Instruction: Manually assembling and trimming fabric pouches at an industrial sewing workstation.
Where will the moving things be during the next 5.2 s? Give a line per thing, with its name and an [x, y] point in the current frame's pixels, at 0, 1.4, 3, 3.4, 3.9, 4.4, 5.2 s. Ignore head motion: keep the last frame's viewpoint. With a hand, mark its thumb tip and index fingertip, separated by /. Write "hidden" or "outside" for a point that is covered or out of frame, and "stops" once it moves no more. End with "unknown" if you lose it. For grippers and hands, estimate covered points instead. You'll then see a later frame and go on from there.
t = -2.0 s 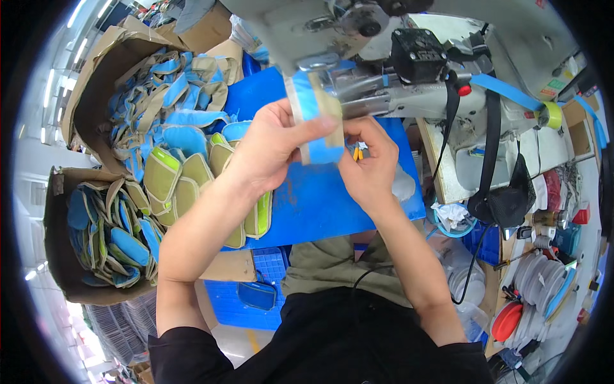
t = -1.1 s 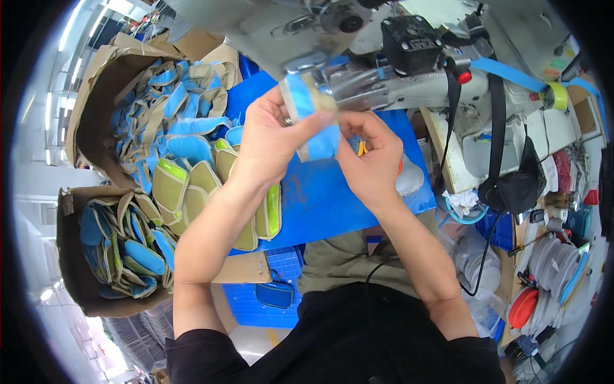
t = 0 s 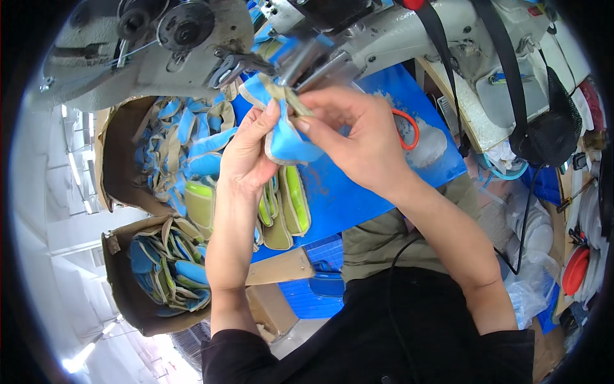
left hand: [266, 107]/[282, 98] [294, 106]/[276, 84] [294, 93]/[283, 74] [288, 111]/[287, 97] [276, 112]/[296, 112] [278, 104]/[290, 97] [291, 117]/[285, 102]
right hand: [301, 126]/[301, 105] [314, 126]/[306, 109] [320, 125]/[311, 103] [316, 120]/[311, 98] [319, 134]/[320, 115] [315, 120]/[310, 101] [313, 120]/[305, 108]

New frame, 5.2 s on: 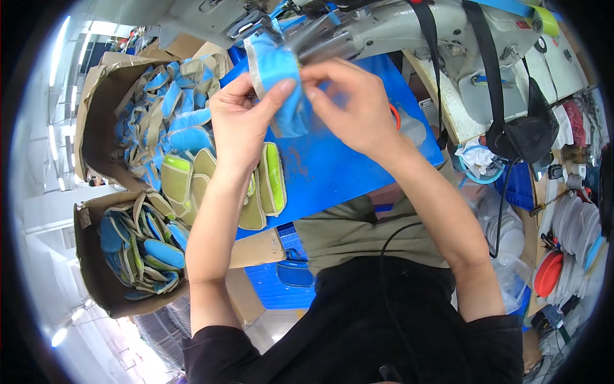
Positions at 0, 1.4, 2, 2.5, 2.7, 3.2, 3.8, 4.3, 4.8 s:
blue and khaki fabric pouch with green mesh: [279, 84] [282, 87] [284, 85] [292, 87] [294, 95] [297, 110] [306, 105] [306, 103] [301, 109]
left hand: [289, 85]/[284, 72] [286, 74]/[275, 47] [281, 74]/[272, 51] [299, 73]/[279, 42] [296, 66]/[279, 43] [303, 60]/[280, 37] [302, 63]/[273, 40] [282, 66]/[276, 50] [276, 52]/[272, 40]
right hand: [309, 91]/[303, 79] [299, 103]/[305, 90] [303, 103]/[310, 89] [306, 107]/[308, 89] [309, 107]/[309, 86] [315, 99]/[313, 78] [367, 61]/[359, 54] [368, 41]/[370, 51] [298, 78]/[295, 74]

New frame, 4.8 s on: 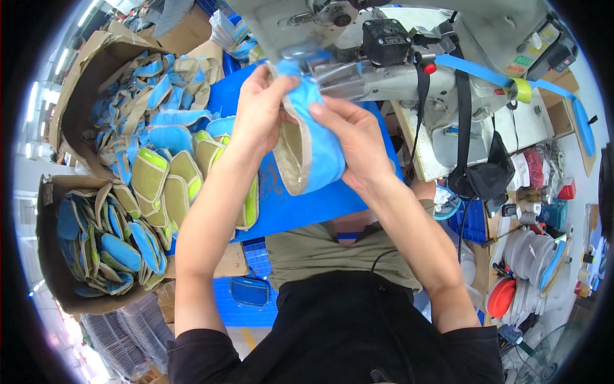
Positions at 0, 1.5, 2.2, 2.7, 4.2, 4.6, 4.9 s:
blue and khaki fabric pouch with green mesh: [306, 132] [300, 89] [281, 165] [288, 170] [261, 195] [332, 224] [328, 218]
scissors with red and yellow handles: [360, 151] [360, 151] [360, 151] [367, 166] [353, 176] [346, 174] [346, 174]
left hand: [297, 76]/[293, 64] [306, 87]/[310, 97] [241, 155]/[261, 141] [234, 155]/[257, 147] [188, 220]/[209, 203] [309, 244]/[299, 236] [286, 208]/[276, 179]

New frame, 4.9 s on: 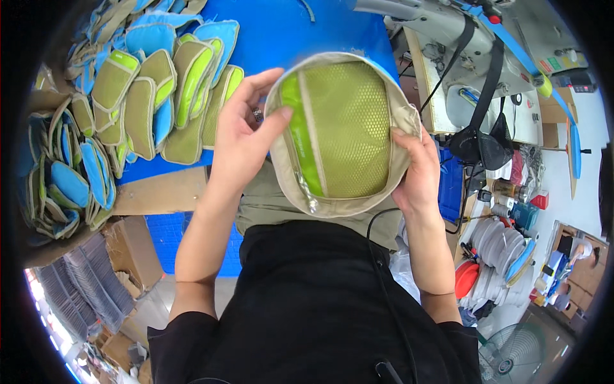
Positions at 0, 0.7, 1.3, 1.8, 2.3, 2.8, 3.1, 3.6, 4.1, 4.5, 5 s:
blue and khaki fabric pouch with green mesh: [341, 134] [328, 130] [337, 136] [329, 192] [324, 174] [322, 177] [323, 178] [321, 178] [331, 181] [337, 173] [332, 179]
left hand: [291, 110]/[284, 74] [271, 101]/[272, 59] [307, 128]/[318, 91] [311, 171]/[335, 175] [323, 195]/[329, 178] [312, 196]/[322, 185] [311, 191]/[327, 179] [300, 176]/[326, 169] [335, 164]/[350, 171] [340, 191]/[347, 179] [336, 205]/[342, 188]
right hand: [401, 131]/[392, 105] [385, 132]/[381, 112] [355, 133]/[364, 102] [342, 157]/[356, 169] [340, 148]/[352, 158] [335, 151]/[346, 159] [334, 149]/[348, 160] [340, 143]/[351, 157] [359, 141]/[360, 155] [362, 140]/[363, 155] [346, 157]/[362, 160]

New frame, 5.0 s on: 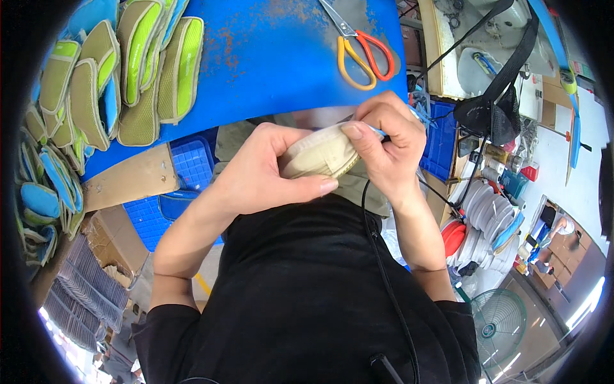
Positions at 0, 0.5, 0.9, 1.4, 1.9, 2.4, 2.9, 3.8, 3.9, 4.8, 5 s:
blue and khaki fabric pouch with green mesh: [323, 156] [320, 152] [301, 129] [314, 139] [324, 169] [320, 166] [319, 162] [314, 116] [319, 120] [310, 176] [308, 156]
left hand: [331, 191]/[336, 166] [328, 194]/[334, 152] [281, 167]/[285, 103] [278, 125]/[295, 97] [295, 165]/[319, 156] [320, 172]/[334, 161] [317, 170]/[331, 151] [288, 135]/[298, 85] [304, 134]/[321, 86] [282, 177]/[306, 168] [272, 123]/[306, 129]
right hand: [342, 126]/[362, 129] [334, 121]/[352, 124] [344, 125]/[350, 99] [345, 132]/[354, 114] [362, 114]/[371, 134] [358, 115]/[365, 127] [355, 100]/[358, 116] [342, 114]/[356, 79] [336, 120]/[348, 85] [333, 148]/[337, 151] [342, 118]/[339, 128]

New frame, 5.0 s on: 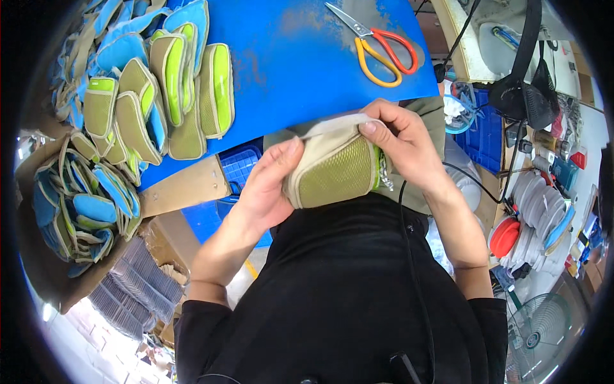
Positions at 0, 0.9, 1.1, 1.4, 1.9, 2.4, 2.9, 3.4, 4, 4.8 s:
blue and khaki fabric pouch with green mesh: [334, 163] [330, 166] [332, 162] [341, 162] [350, 181] [347, 182] [351, 195] [338, 168] [296, 125] [322, 147]
left hand: [296, 138]/[331, 138] [276, 156]/[282, 162] [264, 154]/[281, 154] [261, 153]/[285, 148] [349, 208]/[365, 173] [359, 222]/[367, 183] [356, 169]/[378, 181] [326, 193]/[327, 178] [257, 101]/[252, 93] [268, 163]/[267, 108]
right hand: [361, 125]/[362, 134] [357, 148]/[355, 148] [366, 148]/[368, 139] [382, 129]/[378, 147] [337, 152]/[357, 159] [336, 155]/[362, 155] [357, 157]/[378, 155] [356, 180]/[370, 161] [346, 132]/[376, 132] [376, 101]/[351, 65]

